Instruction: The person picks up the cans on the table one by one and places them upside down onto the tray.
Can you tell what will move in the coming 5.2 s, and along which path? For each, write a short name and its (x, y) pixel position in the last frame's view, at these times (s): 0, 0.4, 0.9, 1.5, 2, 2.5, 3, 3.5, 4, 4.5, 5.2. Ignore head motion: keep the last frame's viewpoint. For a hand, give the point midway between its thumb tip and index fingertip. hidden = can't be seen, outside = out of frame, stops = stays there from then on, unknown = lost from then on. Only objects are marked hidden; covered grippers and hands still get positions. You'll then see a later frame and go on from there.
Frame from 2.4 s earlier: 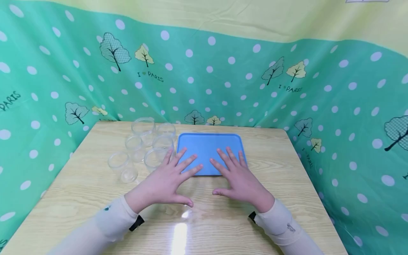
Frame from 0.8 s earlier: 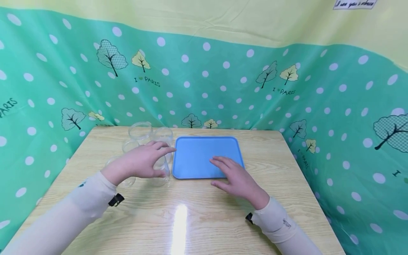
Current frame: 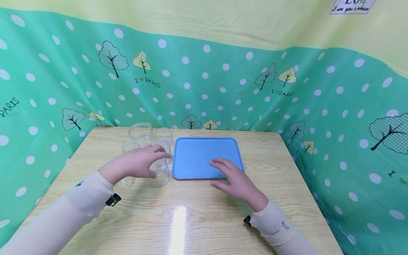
wide clear plastic jar: (157, 170) (158, 170) (159, 170) (162, 166) (171, 163) (181, 163) (189, 164) (193, 166) (197, 167) stops
left hand: (160, 167) (158, 168) (157, 168) (157, 165) (160, 162) (166, 163) (171, 165) (175, 168) (178, 170) stops
right hand: (208, 174) (208, 174) (209, 172) (212, 169) (214, 167) (216, 166) (216, 167) (214, 169) (213, 170) stops

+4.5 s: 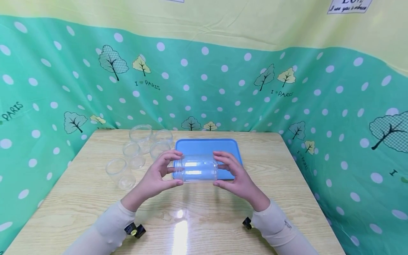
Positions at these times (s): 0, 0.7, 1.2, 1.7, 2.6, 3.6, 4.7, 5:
wide clear plastic jar: (196, 169) (196, 168) (197, 169) (200, 168) (219, 149) (224, 136) (226, 140) (226, 141)
left hand: (178, 172) (179, 172) (179, 172) (176, 170) (179, 179) (183, 184) (184, 186) (184, 187)
right hand: (211, 172) (211, 173) (211, 174) (214, 171) (228, 148) (226, 132) (223, 134) (223, 135)

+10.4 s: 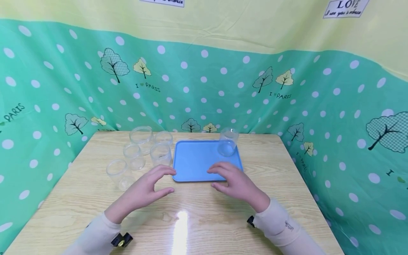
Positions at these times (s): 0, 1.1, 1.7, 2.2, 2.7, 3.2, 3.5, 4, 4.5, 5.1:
slim clear plastic jar: (120, 174) (120, 174) (120, 174) (123, 173) (123, 173) (127, 174) (134, 175) (149, 171) (160, 169) (170, 168)
left hand: (172, 183) (136, 166) (126, 168) (123, 171) (123, 171) (122, 172) (127, 173) (137, 171) (145, 171) (154, 170)

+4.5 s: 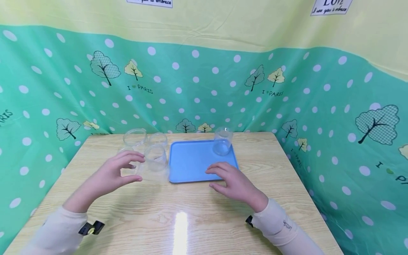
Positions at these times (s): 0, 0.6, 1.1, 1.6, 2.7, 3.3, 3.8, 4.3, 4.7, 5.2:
slim clear plastic jar: (152, 171) (163, 169) (174, 171) (180, 172) (188, 172) (187, 172) (188, 171) (189, 172) (193, 170) (199, 165)
left hand: (139, 173) (147, 172) (157, 174) (162, 174) (171, 173) (169, 174) (170, 173) (170, 174) (168, 174) (169, 177)
right hand: (205, 180) (205, 179) (206, 177) (206, 175) (201, 174) (200, 174) (200, 175) (202, 174) (207, 172) (212, 166)

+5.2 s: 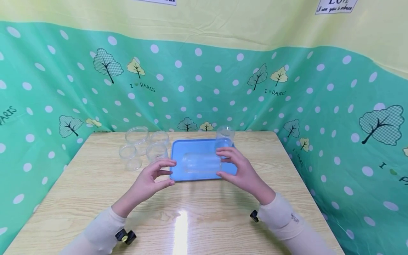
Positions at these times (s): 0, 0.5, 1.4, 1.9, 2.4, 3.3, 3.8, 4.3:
slim clear plastic jar: (201, 164) (211, 154) (223, 150) (225, 153) (226, 154) stops
left hand: (171, 175) (173, 178) (175, 183) stops
right hand: (215, 165) (221, 155) (223, 147) (221, 148) (222, 150) stops

